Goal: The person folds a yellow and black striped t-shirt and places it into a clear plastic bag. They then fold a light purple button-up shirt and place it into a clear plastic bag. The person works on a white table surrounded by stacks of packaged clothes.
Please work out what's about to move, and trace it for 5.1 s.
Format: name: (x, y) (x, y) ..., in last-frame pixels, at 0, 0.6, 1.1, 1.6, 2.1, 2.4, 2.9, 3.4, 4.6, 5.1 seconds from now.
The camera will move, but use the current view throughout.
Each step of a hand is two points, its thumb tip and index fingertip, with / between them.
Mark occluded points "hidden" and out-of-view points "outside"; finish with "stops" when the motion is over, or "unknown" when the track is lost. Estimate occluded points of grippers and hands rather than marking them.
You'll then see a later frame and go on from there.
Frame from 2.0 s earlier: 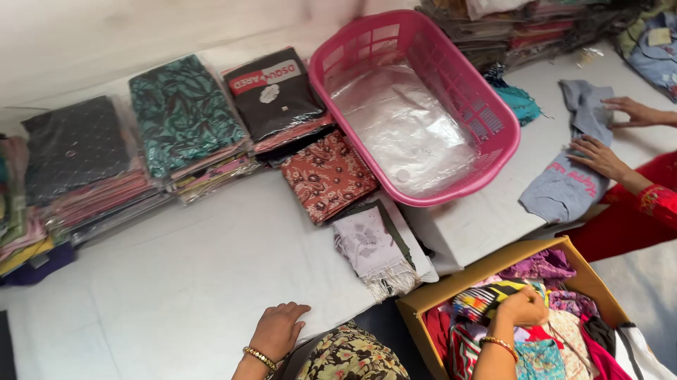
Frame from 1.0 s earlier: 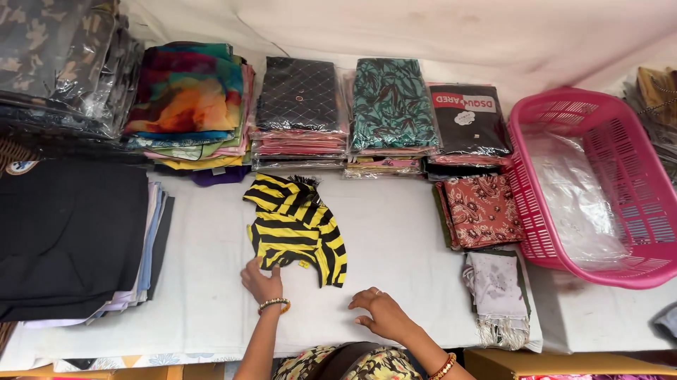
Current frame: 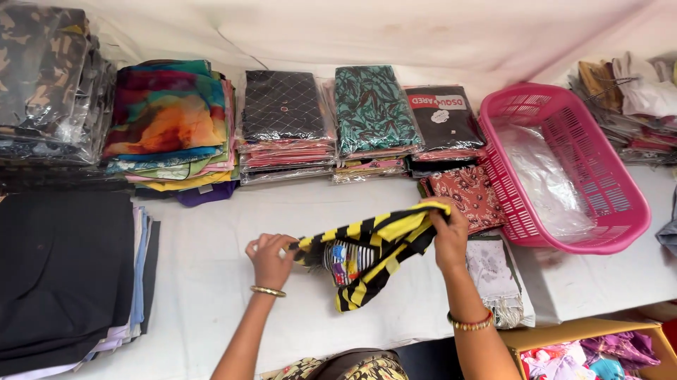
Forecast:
yellow and black striped t-shirt: (365, 253) (348, 204) (331, 242) (331, 235) (332, 236) (330, 236) (335, 248) (333, 244) (338, 257) (332, 254)
left hand: (296, 251)/(295, 243) (278, 243)/(280, 238) (275, 311)/(277, 307) (272, 268)/(266, 258) (273, 286)/(262, 262) (277, 291)/(263, 261) (276, 294)/(262, 268) (278, 226)/(274, 209) (272, 242)/(269, 230) (268, 237)/(259, 236)
right hand: (431, 210)/(426, 202) (447, 218)/(442, 212) (409, 283)/(405, 277) (408, 250)/(407, 246) (410, 255)/(414, 261) (398, 263)/(410, 267) (421, 272)/(424, 260) (384, 199)/(391, 187) (400, 217)/(397, 204) (394, 222)/(397, 217)

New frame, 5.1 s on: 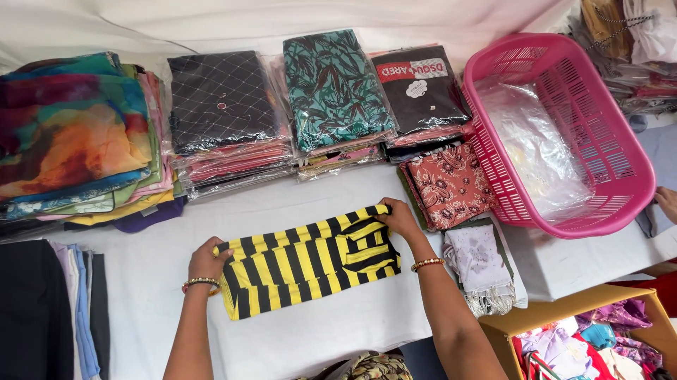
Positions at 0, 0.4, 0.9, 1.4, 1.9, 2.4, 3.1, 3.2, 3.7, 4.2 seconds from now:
yellow and black striped t-shirt: (309, 262) (306, 248) (302, 246) (303, 247) (308, 246) (315, 245) (341, 242) (340, 241) (340, 236) (356, 224)
left hand: (233, 251)/(224, 250) (265, 269)/(267, 255) (276, 285)/(265, 261) (227, 277)/(199, 260) (230, 259)/(208, 248) (252, 300)/(239, 302) (377, 267)/(371, 241) (382, 263)/(376, 238) (365, 208)/(361, 193) (352, 201)/(347, 188)
right hand: (376, 217)/(379, 211) (381, 236)/(380, 228) (374, 233)/(371, 216) (359, 251)/(366, 232) (255, 303)/(245, 295) (238, 248)/(218, 236) (376, 201)/(368, 203) (379, 198)/(370, 200) (380, 251)/(387, 225) (397, 239)/(402, 212)

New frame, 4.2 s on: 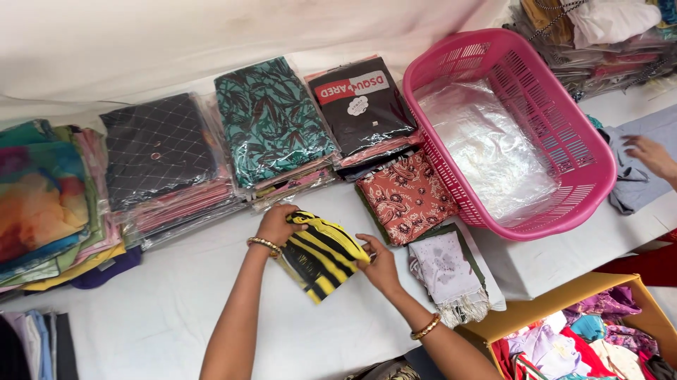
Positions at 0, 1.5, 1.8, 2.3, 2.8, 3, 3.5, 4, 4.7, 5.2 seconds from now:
yellow and black striped t-shirt: (320, 253) (309, 274) stops
clear plastic bag: hidden hidden hidden hidden hidden hidden (482, 154) (476, 158) (472, 133) (492, 126)
left hand: (306, 233)/(300, 220) (334, 302)/(328, 251) (337, 301)/(329, 249) (336, 300)/(328, 252) (336, 297)/(328, 252) stops
right hand: (356, 266)/(358, 237) (480, 196)/(501, 170) (451, 220)/(465, 178) (515, 168)/(525, 161) (459, 191)/(474, 167) (461, 197)/(453, 174) (468, 172)/(481, 166) (439, 182)/(438, 179) (454, 134)/(457, 134) (528, 95)/(527, 98)

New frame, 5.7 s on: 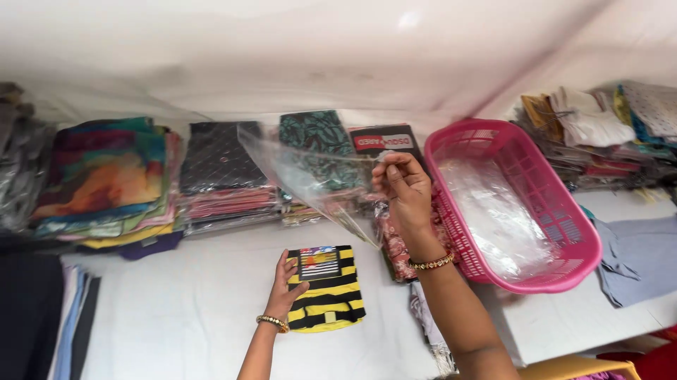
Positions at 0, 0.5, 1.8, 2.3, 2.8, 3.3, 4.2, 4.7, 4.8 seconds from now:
yellow and black striped t-shirt: (323, 288) (323, 288) (318, 286) (329, 293) (335, 281) (340, 280) (307, 290) (332, 270) (328, 272)
clear plastic bag: (317, 185) (235, 266) (205, 322) (205, 322) (205, 322) (215, 323) (198, 296) (169, 324) (193, 315)
left hand: (311, 287)/(288, 254) (200, 308)/(187, 295) (298, 309)/(284, 285) (317, 319)/(307, 312) (351, 315)/(336, 288) (276, 362)/(264, 326) (261, 326)/(259, 328) (228, 327)/(229, 320) (255, 333)/(261, 334)
right hand: (387, 168)/(384, 165) (318, 263)/(322, 256) (334, 299)/(340, 295) (348, 293)/(366, 282) (337, 299)/(342, 280) (348, 296)/(344, 273) (326, 308)/(310, 277) (348, 289)/(335, 256) (344, 290)/(331, 258)

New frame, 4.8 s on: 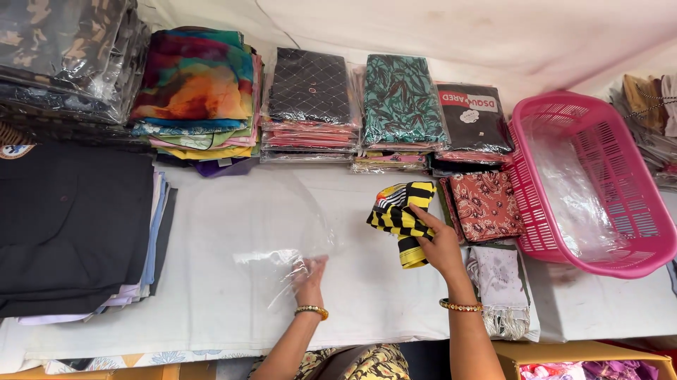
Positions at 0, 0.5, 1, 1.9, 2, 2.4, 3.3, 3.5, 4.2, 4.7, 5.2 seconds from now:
yellow and black striped t-shirt: (405, 217) (385, 230) (324, 250) (319, 262) (319, 257) (323, 247) (331, 255) (328, 254) (324, 248) (326, 250) (310, 246)
clear plastic bag: (264, 234) (247, 233) (251, 235) (259, 225) (263, 224) (272, 229) (279, 233) (274, 233) (270, 231) (270, 236) (264, 235)
left hand: (316, 263)/(319, 265) (311, 276)/(303, 254) (308, 265)/(303, 250) (288, 252)/(305, 236) (294, 253)/(312, 233) (303, 262)/(324, 237) (340, 313)/(361, 286) (339, 292)/(353, 274) (329, 264)/(335, 248) (323, 265)/(327, 258) (320, 254)/(324, 247)
right hand: (417, 237)/(413, 204) (400, 250)/(387, 215) (358, 267)/(333, 245) (354, 277)/(333, 267) (349, 275)/(326, 264) (352, 263)/(334, 252) (365, 247)/(371, 222) (364, 255)/(365, 237) (352, 275)/(352, 262) (353, 278)/(353, 265) (342, 276)/(338, 262)

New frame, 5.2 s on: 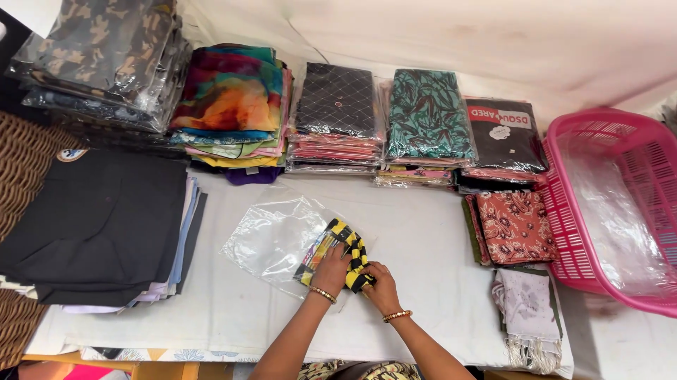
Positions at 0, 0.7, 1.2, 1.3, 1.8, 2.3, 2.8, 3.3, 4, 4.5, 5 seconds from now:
yellow and black striped t-shirt: (334, 256) (296, 232) (297, 241) (298, 240) (294, 242) (292, 239) (320, 238) (320, 244) (324, 233) (336, 256) (331, 256)
clear plastic bag: (291, 243) (311, 243) (311, 249) (312, 248) (310, 253) (310, 251) (331, 256) (334, 262) (330, 233) (336, 256) (337, 257)
left hand: (345, 265)/(349, 257) (361, 285)/(365, 266) (339, 310)/(344, 295) (338, 310)/(343, 297) (328, 313)/(330, 295) (325, 304)/(327, 290) (320, 296)/(318, 284) (331, 303)/(331, 306) (297, 278)/(295, 277) (299, 297)/(297, 288) (338, 262)/(329, 239)
right hand: (366, 288)/(362, 273) (327, 259)/(322, 244) (325, 261)/(319, 240) (329, 255)/(326, 233) (298, 287)/(290, 257) (300, 280)/(292, 251) (380, 275)/(371, 257) (381, 245)/(387, 233) (388, 226)/(390, 223) (391, 267)/(393, 249) (339, 266)/(339, 241)

